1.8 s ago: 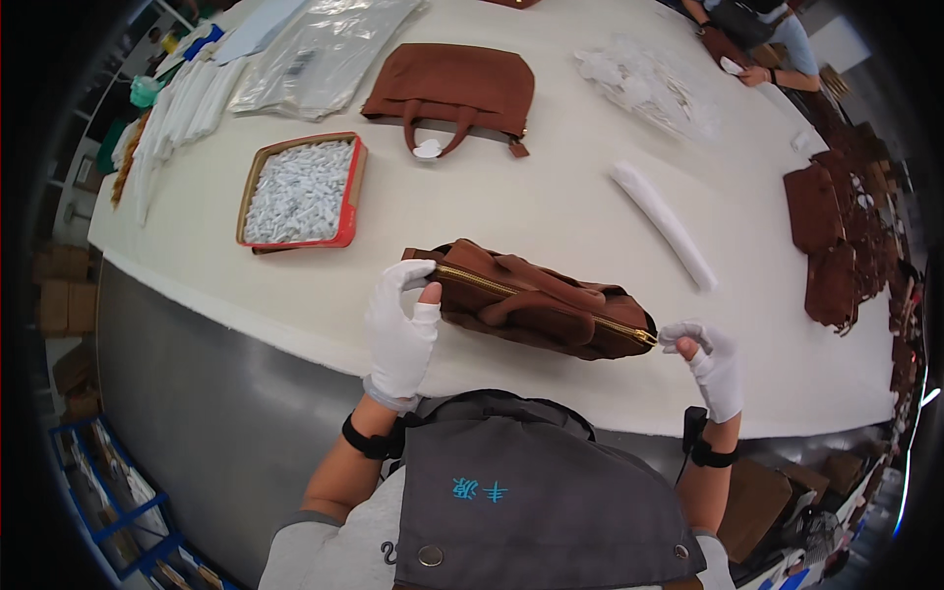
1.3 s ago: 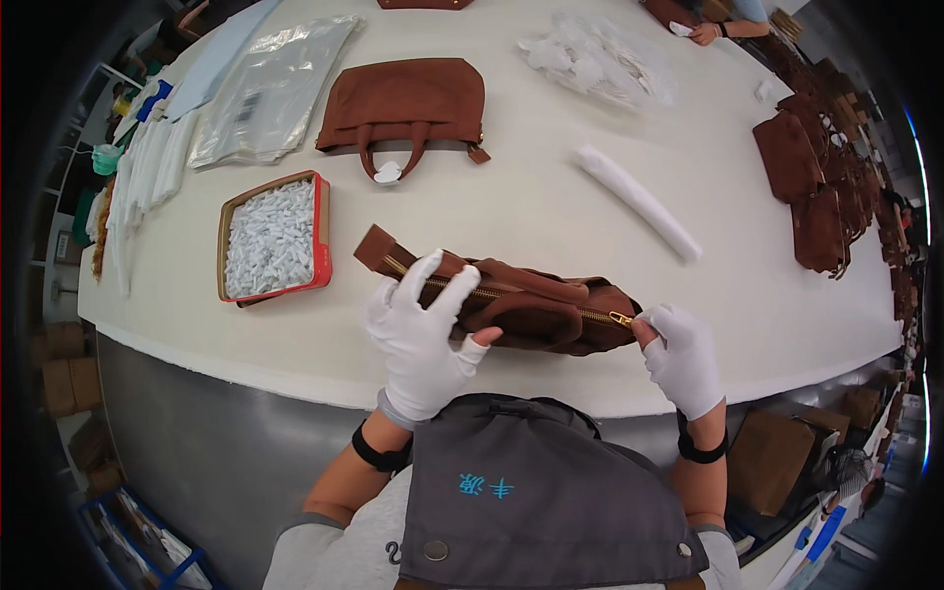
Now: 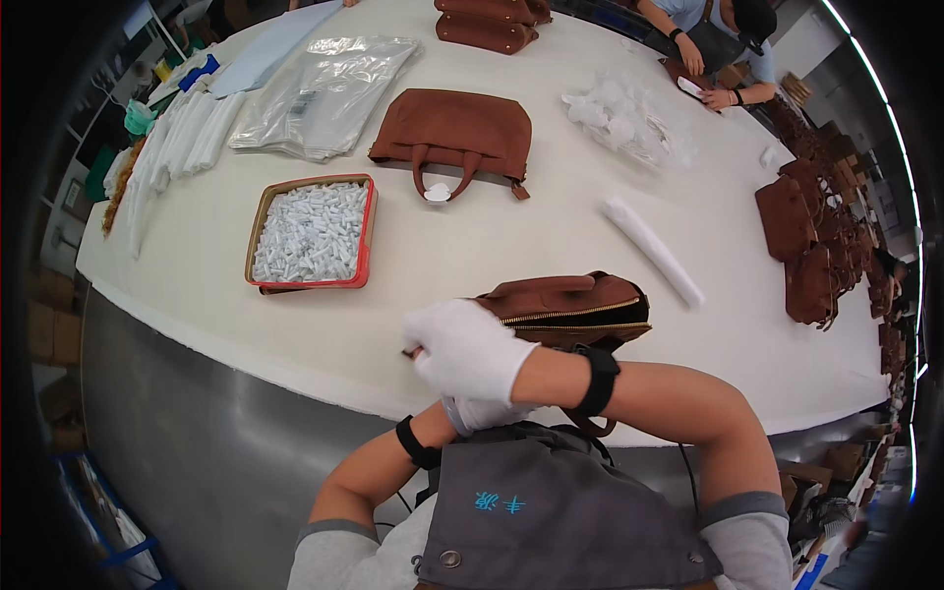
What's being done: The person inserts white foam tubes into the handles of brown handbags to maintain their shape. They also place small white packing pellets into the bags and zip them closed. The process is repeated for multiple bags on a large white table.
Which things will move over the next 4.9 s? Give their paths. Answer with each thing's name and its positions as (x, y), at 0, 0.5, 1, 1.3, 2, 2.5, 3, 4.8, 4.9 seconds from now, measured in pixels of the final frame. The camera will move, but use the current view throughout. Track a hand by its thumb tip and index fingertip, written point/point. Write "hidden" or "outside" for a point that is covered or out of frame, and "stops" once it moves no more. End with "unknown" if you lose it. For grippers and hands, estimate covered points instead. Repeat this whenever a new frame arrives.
brown handbag with gold zipper: (553, 317) (532, 325) (520, 319) (570, 324) (644, 354) (590, 281) (570, 328) (516, 310) (517, 311)
left hand: (530, 401)/(548, 366) (453, 373)/(439, 365) (457, 296)/(457, 271) (486, 290)/(488, 275) (622, 353)/(586, 353) (583, 323)/(584, 316) (560, 360)/(544, 358) (484, 346)/(467, 328) (487, 342)/(470, 324)
right hand: (425, 353)/(423, 347) (618, 289)/(614, 257) (551, 224)/(549, 238) (665, 284)/(644, 280) (745, 382)/(721, 358) (689, 374)/(676, 364) (598, 336)/(594, 329) (548, 298)/(563, 277) (548, 298)/(563, 277)

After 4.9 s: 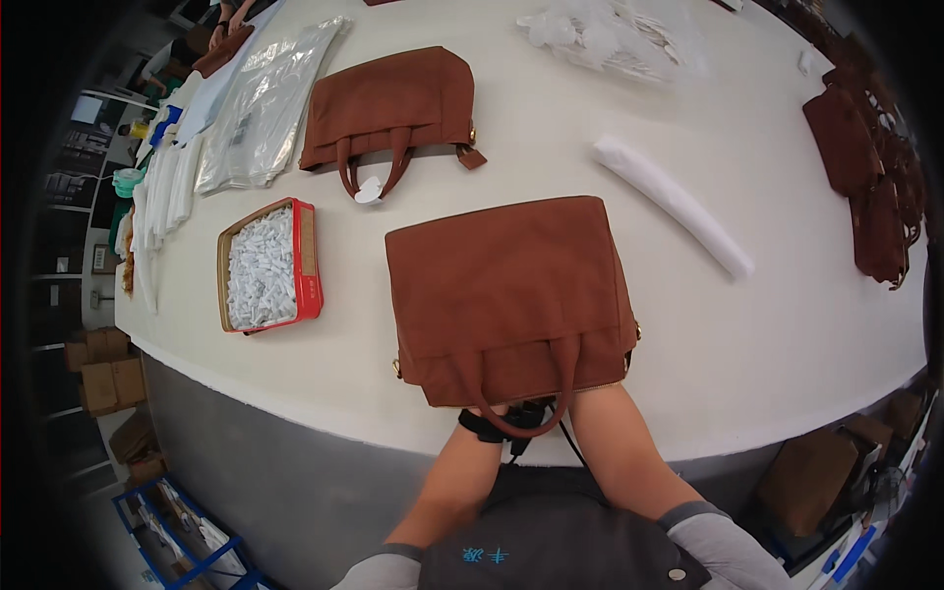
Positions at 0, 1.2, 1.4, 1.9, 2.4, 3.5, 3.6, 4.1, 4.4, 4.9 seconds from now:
brown handbag with gold zipper: (510, 298) (532, 336) (539, 337) (516, 351) (524, 352) (520, 351) (519, 351) (529, 354) (527, 348) (526, 358)
left hand: (482, 338)/(461, 319) (481, 357)/(464, 337) (477, 368)/(459, 348) (457, 405)/(442, 384) (476, 414)/(461, 392) (463, 410)/(451, 388) (477, 402)/(465, 380) (491, 383)/(481, 361) (410, 453)/(430, 451) (464, 345)/(438, 273)
right hand: (544, 279)/(562, 246) (589, 323)/(606, 298) (593, 333)/(610, 308) (588, 359)/(606, 337) (614, 373)/(630, 353) (606, 371)/(622, 353) (619, 372)/(634, 355) (621, 377)/(625, 361) (657, 430)/(646, 426) (588, 322)/(591, 268)

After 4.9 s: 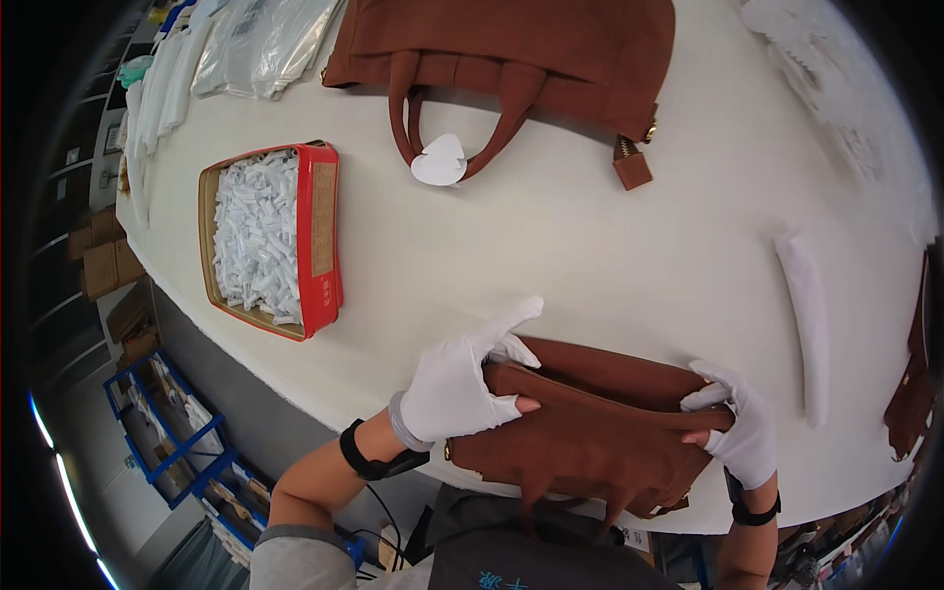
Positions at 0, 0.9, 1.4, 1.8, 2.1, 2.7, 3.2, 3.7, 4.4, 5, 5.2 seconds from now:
brown handbag with gold zipper: (590, 428) (594, 422) (588, 418) (610, 432) (577, 441) (567, 439) (579, 430) (593, 427) (588, 413) (587, 402) (591, 417)
left hand: (534, 422)/(522, 302) (553, 445)/(609, 405) (589, 439)/(622, 409) (631, 421)/(647, 375) (700, 412)/(687, 398) (685, 409)/(676, 387) (508, 386)/(514, 361) (522, 445)/(543, 367) (512, 342)/(502, 322) (516, 339)/(527, 310) (537, 368)/(539, 348)
right hand: (678, 447)/(704, 368) (761, 433)/(789, 370) (787, 378)/(786, 377) (706, 396)/(701, 430) (697, 432)/(686, 441) (694, 421)/(704, 418) (688, 423)/(706, 403) (697, 457)/(706, 392) (674, 375)/(683, 378) (696, 363)/(691, 353) (687, 399)/(691, 376)

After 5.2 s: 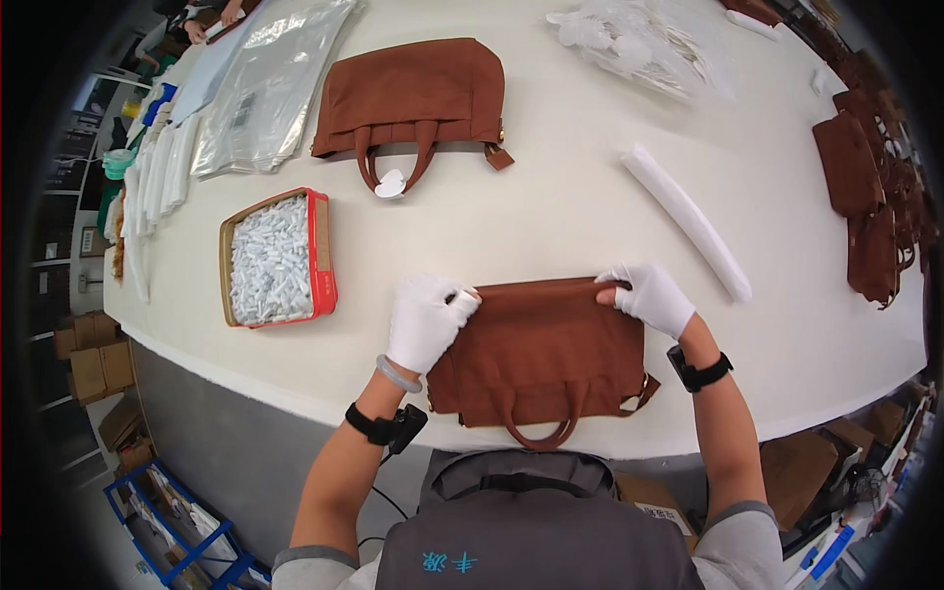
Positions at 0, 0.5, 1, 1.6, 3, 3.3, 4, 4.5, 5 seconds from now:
brown handbag with gold zipper: (538, 351) (526, 337) (534, 351) (548, 355) (512, 300) (514, 302) (534, 297) (532, 304) (535, 307)
left hand: (474, 306)/(473, 295) (462, 351)/(468, 325) (456, 316)/(455, 288) (490, 348)/(499, 288) (561, 421)/(562, 416) (545, 401)/(546, 399) (588, 410)/(575, 410) (573, 405)/(568, 410) (570, 407)/(564, 413)
right hand: (598, 297)/(599, 287) (598, 325)/(608, 308) (605, 295)/(620, 292) (606, 309)/(601, 266) (578, 420)/(581, 410) (595, 409)/(601, 405) (600, 411)/(598, 407) (595, 412)/(608, 411) (591, 422)/(603, 420)

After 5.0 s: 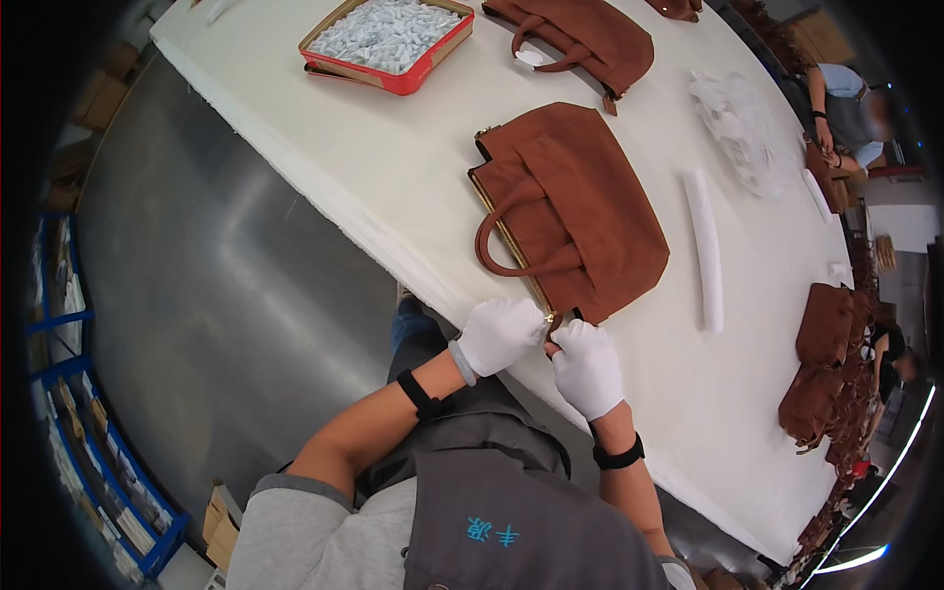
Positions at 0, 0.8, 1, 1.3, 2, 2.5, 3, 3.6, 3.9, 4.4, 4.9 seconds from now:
brown handbag with gold zipper: (571, 211) (566, 211) (563, 212) (562, 216) (560, 218) (554, 230) (620, 222) (649, 212) (623, 231) (643, 183) (641, 186)
white foam tube: (706, 249) (706, 249) (706, 249) (706, 249) (614, 168) (560, 120) hidden hidden hidden hidden hidden
left hand: (535, 325)/(528, 326) (515, 325)/(523, 322) (511, 321)/(519, 319) (509, 317)/(509, 318) (460, 270)/(469, 251) (467, 292)/(469, 284) (698, 195)/(686, 173) (615, 206)/(642, 186) (674, 284)/(688, 266) (717, 302)/(729, 290) (724, 282)/(717, 271)
right hand: (551, 346)/(563, 351) (548, 346)/(563, 357) (543, 348)/(559, 359) (537, 356)/(549, 364) (635, 230)/(636, 211) (617, 257)/(617, 231) (671, 240)/(665, 234) (706, 291)/(712, 266) (701, 306)/(703, 273) (714, 295)/(717, 258) (708, 286)/(729, 248)

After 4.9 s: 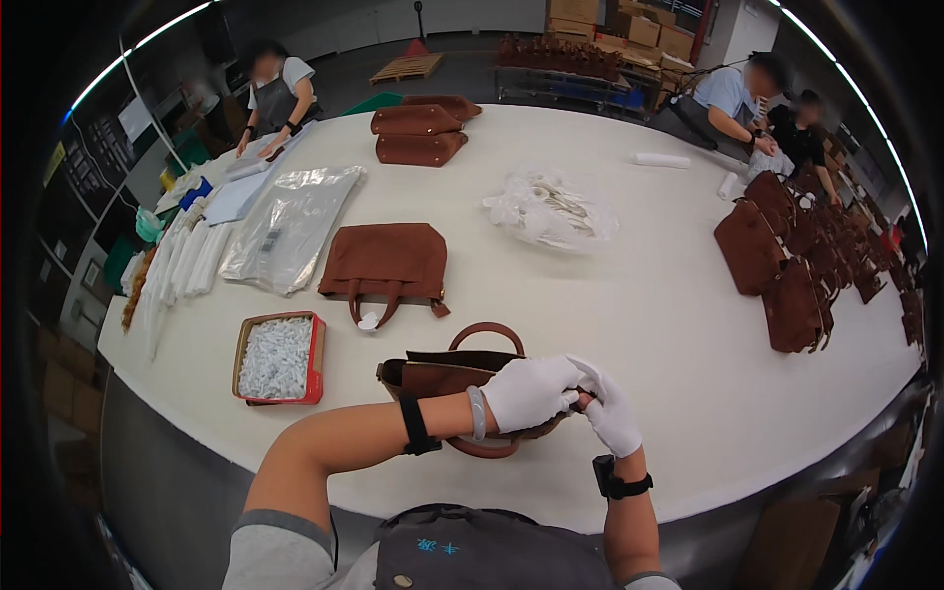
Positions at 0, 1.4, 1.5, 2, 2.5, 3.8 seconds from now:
brown handbag with gold zipper: (472, 386) (495, 382) (493, 381) (494, 389) (495, 390) (492, 396)
left hand: (575, 393)/(569, 387) (448, 354)/(437, 343) (435, 355)/(417, 348) (446, 357)/(442, 375) (444, 368)/(429, 346) (433, 394)/(435, 386)
right hand: (575, 397)/(571, 357) (588, 389)/(594, 379) (589, 390)/(596, 367) (576, 392)/(581, 373) (567, 401)/(579, 376) (564, 424)/(560, 409)

